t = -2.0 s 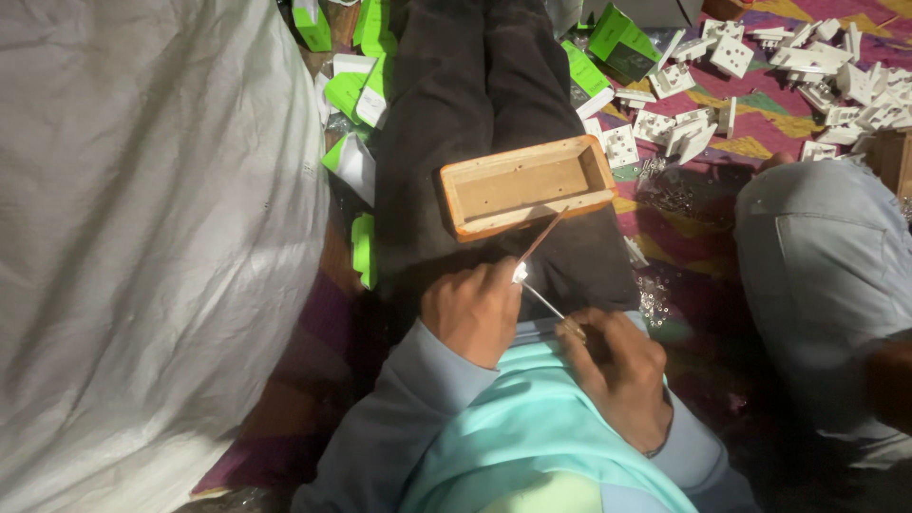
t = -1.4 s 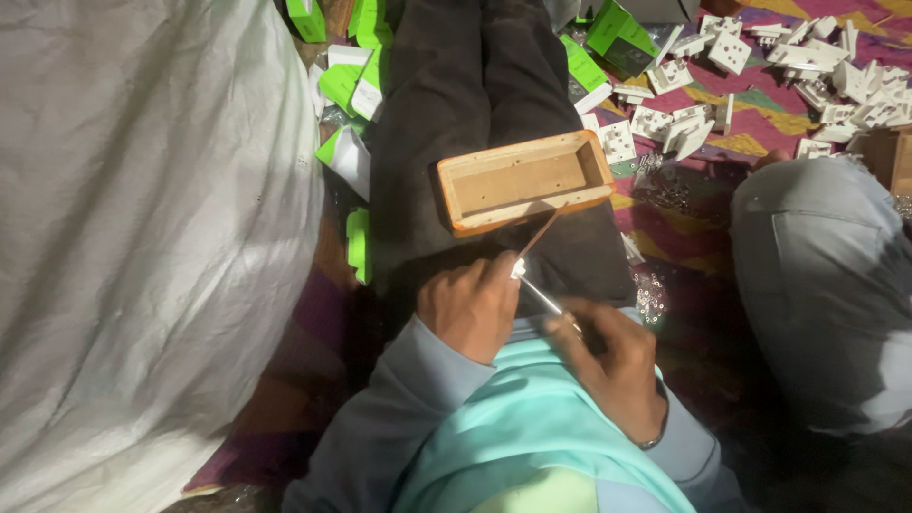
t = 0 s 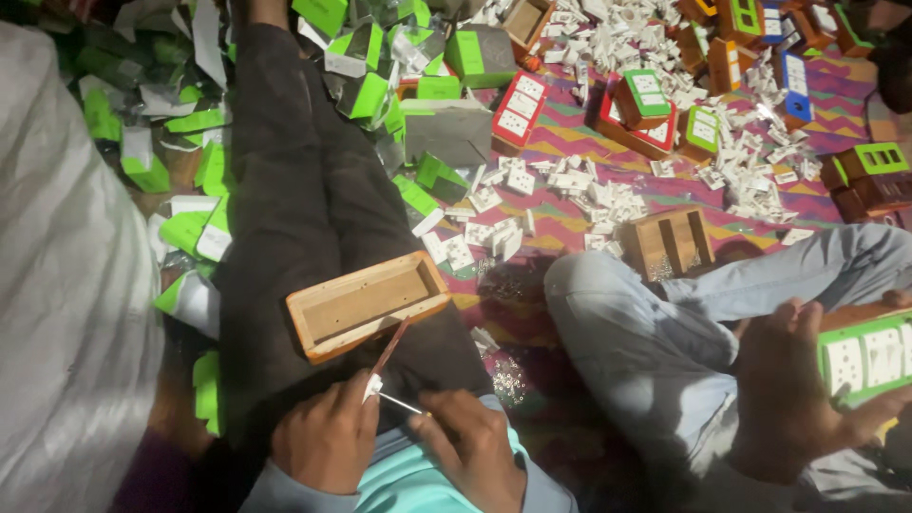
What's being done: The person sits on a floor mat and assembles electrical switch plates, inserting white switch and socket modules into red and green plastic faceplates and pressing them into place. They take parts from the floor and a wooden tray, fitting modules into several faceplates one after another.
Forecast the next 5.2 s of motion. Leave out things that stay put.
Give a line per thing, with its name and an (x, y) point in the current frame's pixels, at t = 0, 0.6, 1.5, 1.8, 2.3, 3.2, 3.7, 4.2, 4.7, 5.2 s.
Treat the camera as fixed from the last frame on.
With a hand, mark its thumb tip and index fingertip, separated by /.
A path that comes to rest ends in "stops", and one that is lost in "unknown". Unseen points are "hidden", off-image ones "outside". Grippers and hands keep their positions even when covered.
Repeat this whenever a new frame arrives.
left hand: (373, 397)/(367, 374) (378, 399)/(372, 390) (373, 398)/(366, 385) (375, 398)/(367, 387) (376, 393)/(368, 386) (376, 396)/(371, 381) (370, 395)/(368, 377) (380, 371)/(377, 352) (364, 395)/(362, 373) (375, 396)/(370, 372)
right hand: (412, 432)/(430, 400) (422, 433)/(424, 411) (416, 433)/(419, 413) (420, 434)/(421, 414) (415, 436)/(424, 414) (417, 429)/(422, 418) (414, 435)/(424, 411) (425, 432)/(431, 411) (418, 440)/(425, 427) (420, 429)/(428, 413)

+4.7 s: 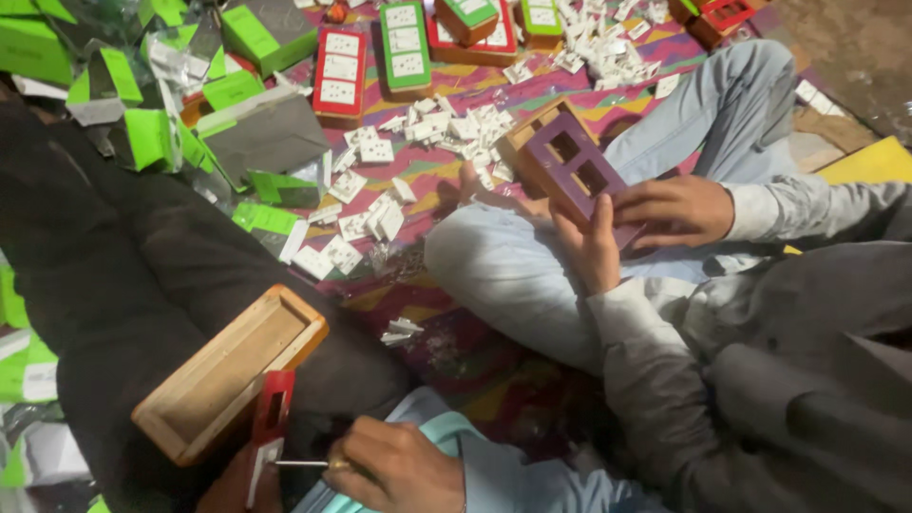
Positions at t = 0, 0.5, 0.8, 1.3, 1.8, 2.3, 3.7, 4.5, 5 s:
left hand: (277, 453)/(266, 432) (279, 456)/(261, 435) (275, 457)/(259, 441) stops
right hand: (334, 482)/(338, 463) (326, 473)/(332, 451) (328, 467)/(328, 451) (326, 475)/(332, 441) (334, 469)/(334, 447) (333, 468)/(331, 447) (325, 472)/(337, 447) (336, 468)/(336, 449) (332, 478)/(335, 440)

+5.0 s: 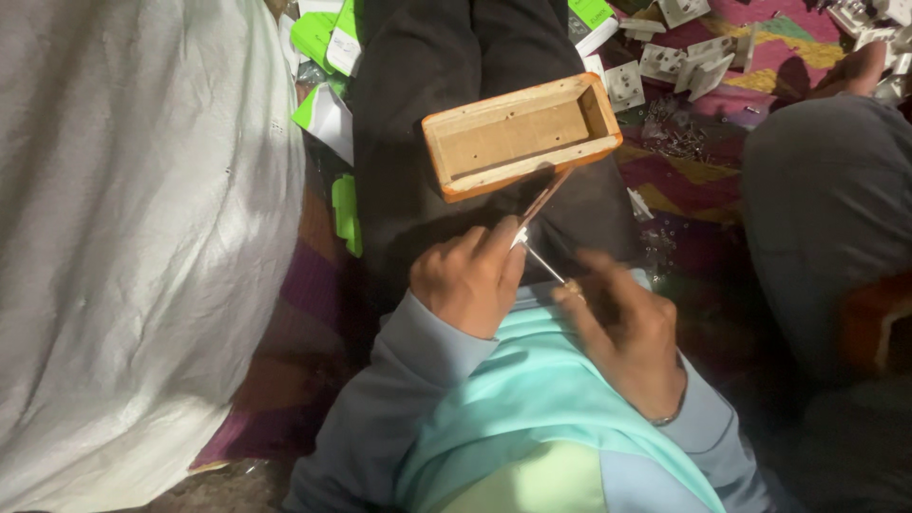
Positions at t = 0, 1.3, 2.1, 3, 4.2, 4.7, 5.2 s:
right hand: (560, 298)/(579, 269) (561, 279)/(569, 270) (557, 285)/(574, 261) (555, 287)/(574, 271) (559, 283)/(577, 270) (560, 274)/(573, 266) (558, 285)/(578, 267)

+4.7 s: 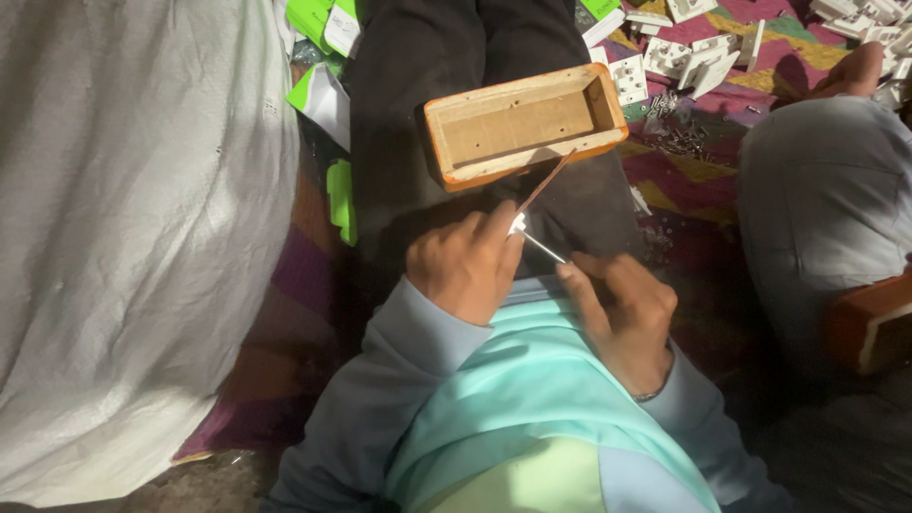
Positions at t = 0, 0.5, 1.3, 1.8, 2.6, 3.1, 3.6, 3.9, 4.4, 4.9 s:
red faceplate with white modules: (523, 211) (525, 213) (524, 213) (524, 213) (524, 211) (521, 210) (511, 213) (520, 207) (507, 206) (563, 219)
screwdriver: (563, 262) (566, 268) (566, 267) (564, 268) (564, 265) (557, 264) (607, 247) hidden hidden hidden
left hand: (520, 238)/(512, 208) (522, 238)/(513, 215) (520, 238)/(512, 211) (520, 236)/(511, 215) (518, 236)/(510, 213) (519, 237)/(510, 212) (514, 238)/(502, 189) (503, 234)/(496, 175) (503, 243)/(487, 178) (525, 238)/(584, 227)
right hand: (561, 269)/(574, 261) (559, 280)/(579, 262) (558, 278)/(574, 265) (552, 283)/(583, 246) (555, 271)/(566, 265) (554, 271)/(564, 261) (628, 259)/(624, 250) (697, 267)/(702, 253) (645, 237)/(643, 225) (685, 234)/(687, 227)

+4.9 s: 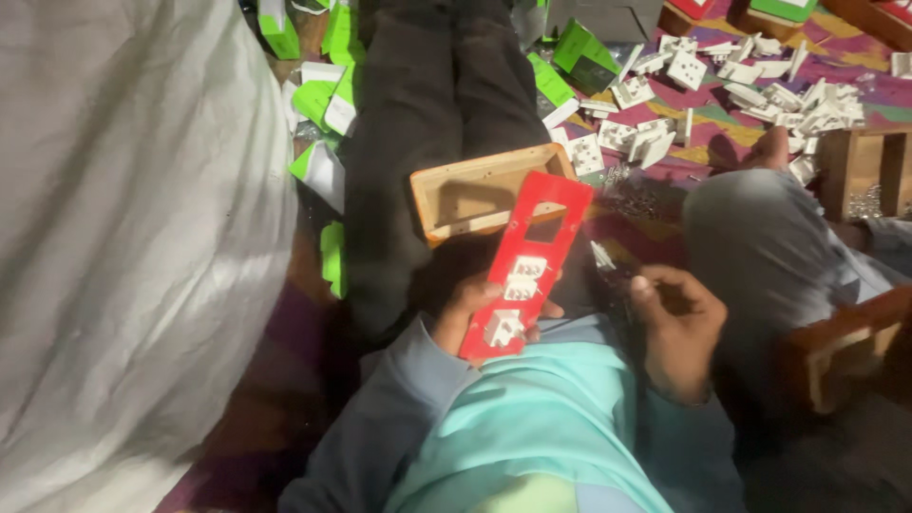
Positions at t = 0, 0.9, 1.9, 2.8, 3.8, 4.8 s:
red faceplate with white modules: (526, 269) (528, 268) (517, 261) (484, 249) (514, 256) (524, 255)
left hand: (493, 286)/(545, 277) (499, 280)/(541, 276) (478, 265)/(525, 264) (483, 287)/(495, 231) (513, 285)/(508, 235) (517, 287)/(516, 243)
right hand: (635, 283)/(637, 277) (569, 262)/(569, 260) (544, 285)/(548, 263) (575, 281)/(570, 253) (618, 212)/(622, 207) (542, 292)/(548, 283)

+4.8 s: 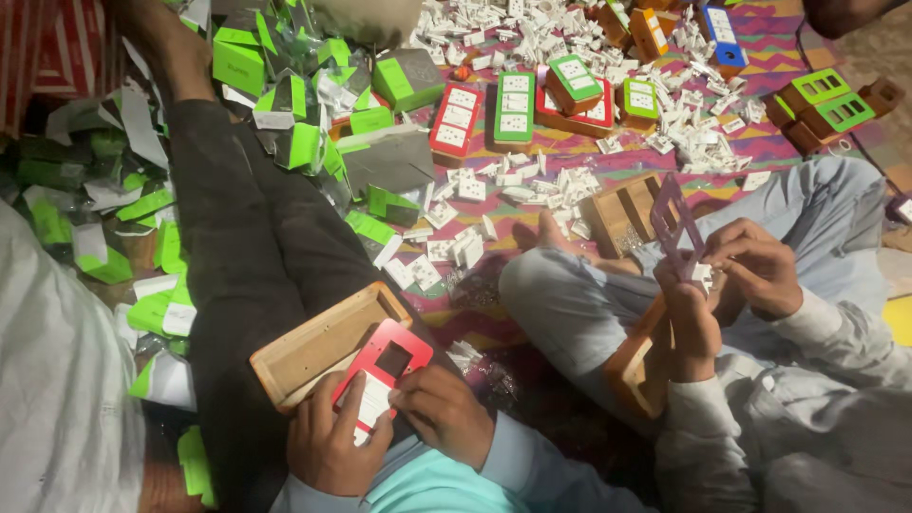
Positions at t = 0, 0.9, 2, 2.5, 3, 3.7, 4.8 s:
red faceplate with white modules: (373, 385) (375, 386) (379, 388) (398, 380) (405, 377) (409, 382) (412, 386)
left hand: (381, 416)/(363, 377) (388, 424)/(378, 378) (375, 414)/(374, 375) (362, 393)/(393, 348) (379, 389)/(391, 351) (389, 400)/(407, 365) (402, 402)/(413, 369)
right hand: (401, 411)/(400, 402) (695, 269)/(666, 251) (687, 288)/(669, 267) (699, 288)/(711, 267) (654, 300)/(664, 277) (418, 374)/(413, 364) (415, 366)/(417, 360)

